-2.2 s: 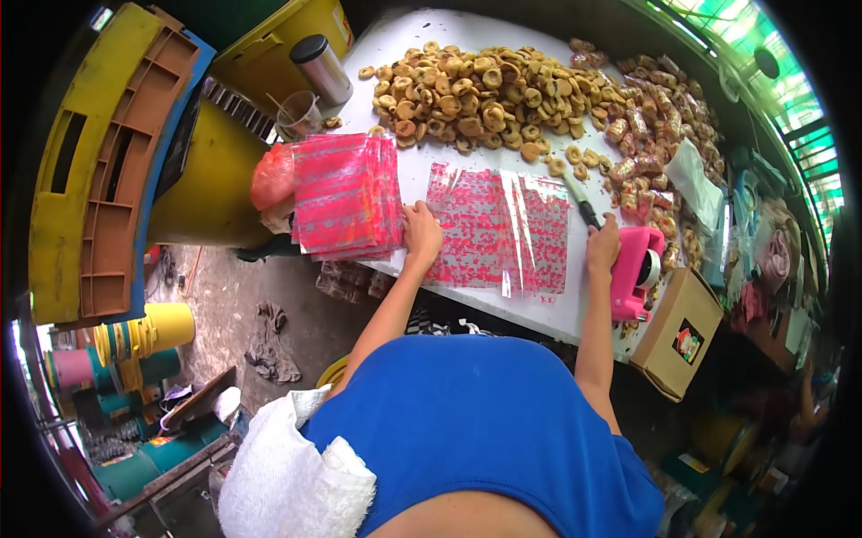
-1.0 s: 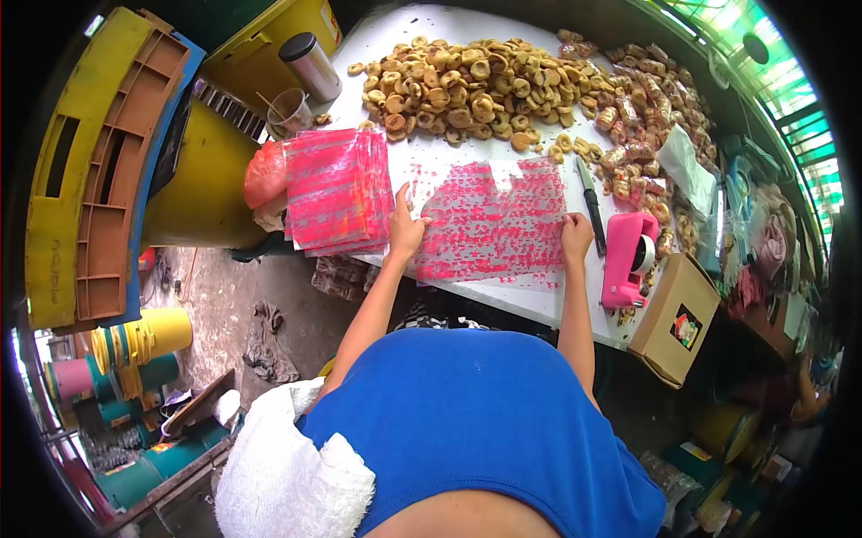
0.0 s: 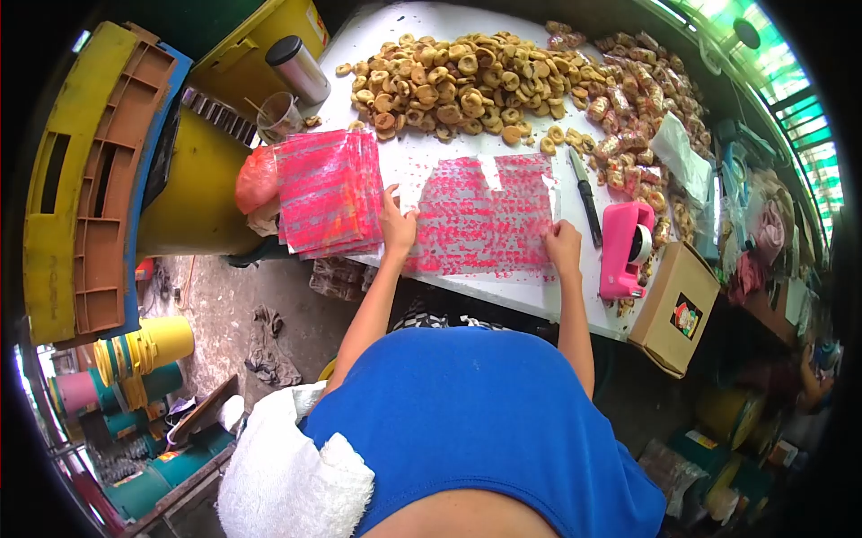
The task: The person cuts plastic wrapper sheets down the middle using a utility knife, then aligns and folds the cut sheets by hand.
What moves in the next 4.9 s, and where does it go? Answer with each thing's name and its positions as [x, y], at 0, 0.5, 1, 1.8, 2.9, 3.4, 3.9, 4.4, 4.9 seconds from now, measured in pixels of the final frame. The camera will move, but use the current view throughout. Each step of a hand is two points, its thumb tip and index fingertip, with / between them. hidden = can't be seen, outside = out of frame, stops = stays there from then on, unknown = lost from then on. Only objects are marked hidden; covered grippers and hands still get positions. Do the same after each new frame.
left hand: [417, 209]/[397, 188] [421, 211]/[403, 185] [418, 215]/[399, 190] [437, 211]/[424, 195] [425, 213]/[419, 206] [427, 210]/[420, 206] [411, 217]/[401, 200] [412, 208]/[411, 195] [386, 213]/[391, 206]
right hand: [541, 236]/[552, 237] [546, 241]/[561, 230] [535, 236]/[556, 231] [549, 238]/[561, 231] [542, 241]/[560, 223] [541, 237]/[569, 220] [538, 238]/[562, 223] [535, 233]/[559, 217] [531, 210]/[535, 213]

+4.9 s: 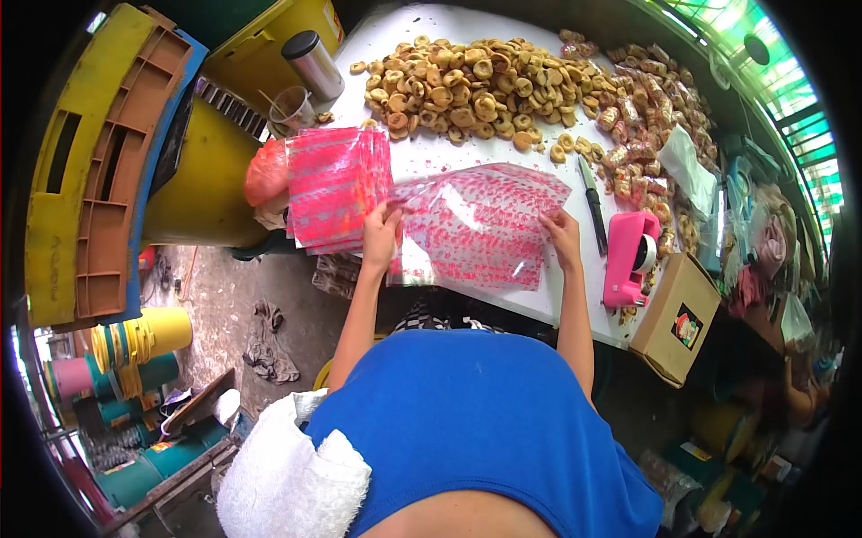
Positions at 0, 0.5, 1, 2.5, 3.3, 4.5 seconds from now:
pink printed plastic wrapper sheet: [474, 226] [476, 221] [481, 220] [487, 229] [459, 227] [449, 213]
left hand: [397, 212]/[402, 205] [410, 212]/[404, 210] [416, 206]/[406, 200] [427, 206]/[419, 198] [433, 190]/[434, 189] [413, 196]/[405, 181]
right hand: [540, 216]/[543, 218] [535, 201]/[550, 199] [543, 218]/[549, 222] [555, 229]/[561, 231] [456, 218]/[464, 211] [477, 237]/[480, 210]

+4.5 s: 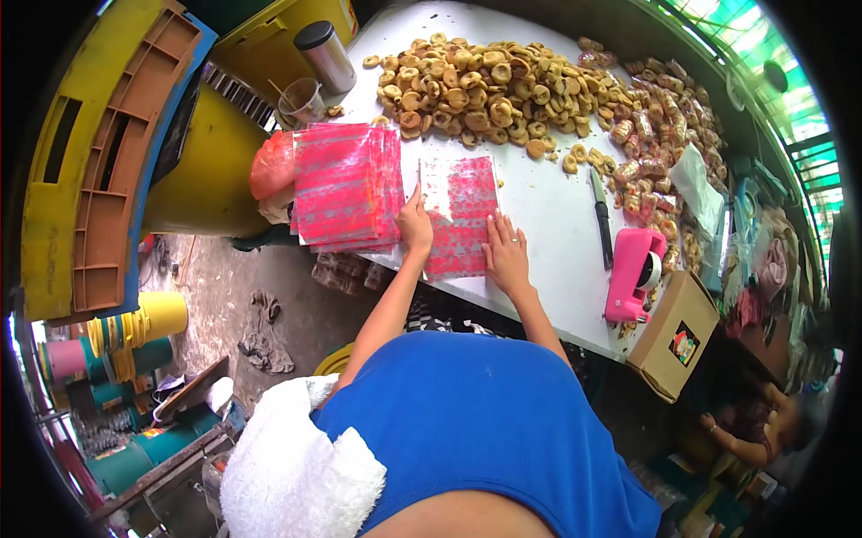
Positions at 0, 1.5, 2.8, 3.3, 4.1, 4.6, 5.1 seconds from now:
black-handled knife: [602, 215] [602, 215] [517, 304] [513, 298] [517, 280] [516, 270] [518, 267]
left hand: [423, 199]/[415, 182] [499, 237]/[499, 207] [504, 244]/[498, 205] [503, 235]/[501, 204] unknown
right hand: [485, 245]/[489, 217] [561, 251]/[573, 228] [523, 327]/[534, 316] [516, 320]/[528, 309] [526, 300]/[534, 289] [527, 289]/[534, 279] [532, 284]/[539, 273]

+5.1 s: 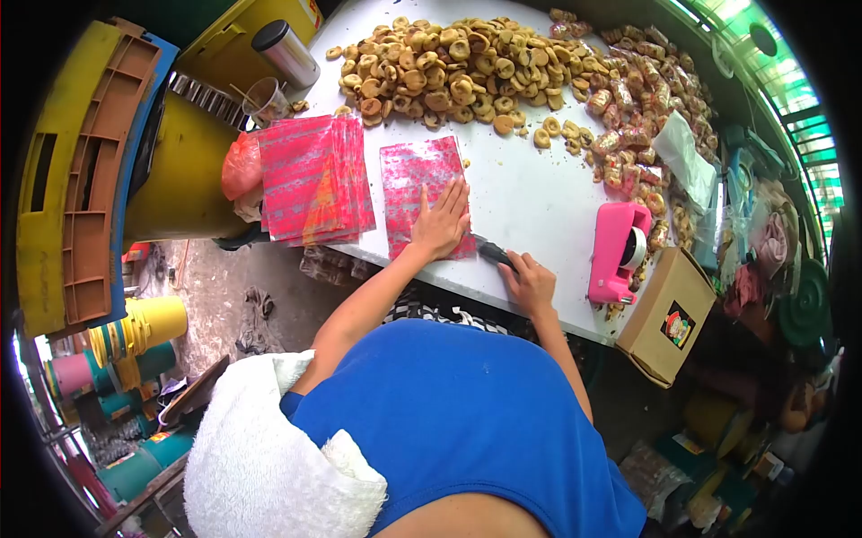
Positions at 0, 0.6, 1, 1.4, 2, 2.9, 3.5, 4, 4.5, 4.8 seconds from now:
black-handled knife: [488, 249] [487, 236] [509, 230] [483, 218] [490, 214] [499, 194] [497, 195] [492, 196] [496, 184] [478, 178]
right hand: [504, 266]/[511, 254] [502, 256]/[511, 244] [525, 246]/[532, 235] [501, 236]/[508, 224] [507, 230]/[514, 219] [514, 209]/[521, 197] [514, 211]/[519, 199] [509, 211]/[514, 198] [514, 196]/[517, 182] [498, 187]/[502, 174]

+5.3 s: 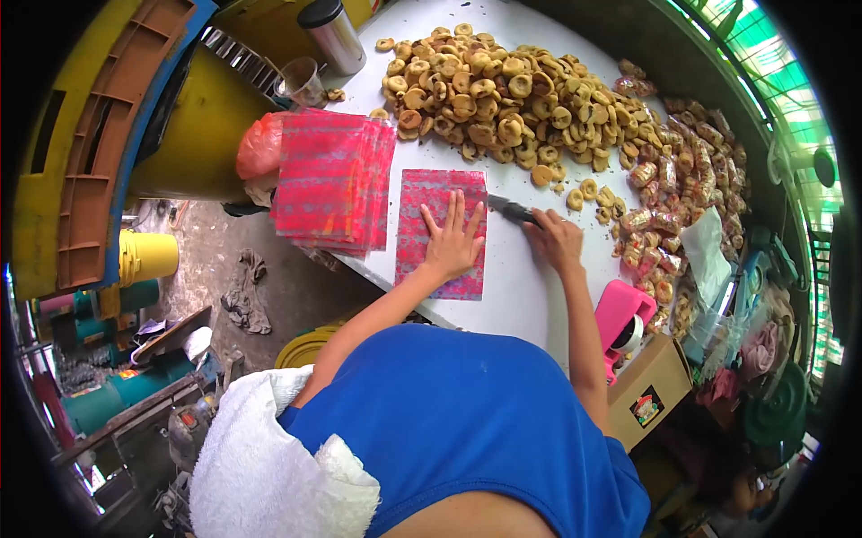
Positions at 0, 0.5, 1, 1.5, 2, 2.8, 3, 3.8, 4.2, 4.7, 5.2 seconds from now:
black-handled knife: [512, 210] [520, 199] [532, 180] [591, 268] stops
pink printed plastic wrapper sheet: [442, 233] [442, 233] [442, 232] [442, 235] [444, 236] [315, 172] [332, 180] [334, 184] hidden hidden hidden
stack of pink plastic wrappers: [333, 182] [333, 182] [333, 182] [333, 182] [333, 182] [333, 182] [333, 182] [332, 187] [300, 197] [331, 183] [340, 183]
right hand: [527, 226]/[535, 213] [536, 213]/[543, 201] [542, 194]/[550, 185] [531, 253]/[535, 237] [553, 236]/[555, 230] [339, 176]/[345, 164] [362, 196]/[387, 172] [359, 228]/[378, 223] [341, 218]/[320, 179] [355, 196]/[374, 191] [354, 185]/[390, 178]

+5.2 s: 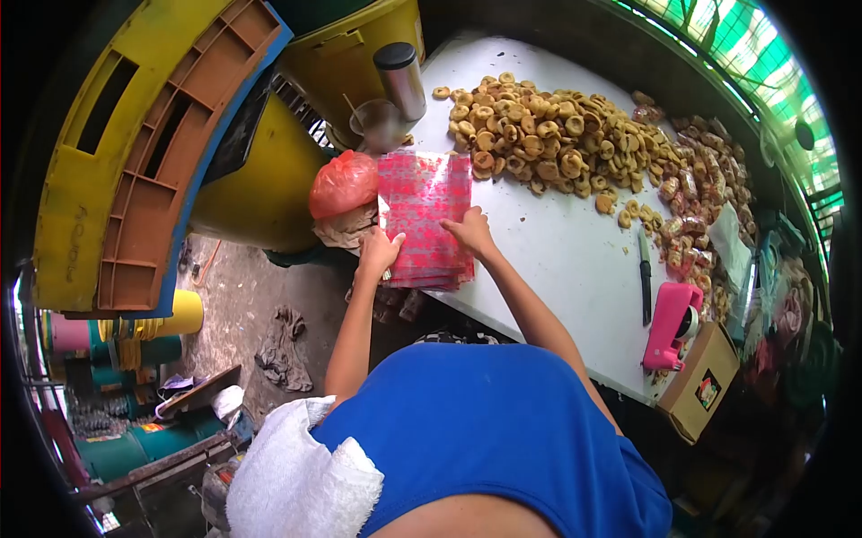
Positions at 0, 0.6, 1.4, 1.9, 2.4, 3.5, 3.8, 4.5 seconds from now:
stack of pink plastic wrappers: [424, 221] [429, 219] [508, 237] [497, 229] [496, 241] [498, 242] [504, 234] [539, 288]
left hand: [403, 234]/[379, 228] [403, 233]/[381, 218] [492, 244]/[475, 223] [485, 260]/[466, 215] [473, 243]/[465, 217] [473, 241]/[477, 231] [486, 230]/[487, 220] [525, 287]/[528, 281]
right hand: [439, 222]/[469, 215] [450, 231]/[453, 206] [517, 249]/[522, 234] [516, 257]/[528, 235] [518, 251]/[526, 238] [535, 249]/[557, 243] [543, 250]/[563, 237] [570, 294]/[571, 269]

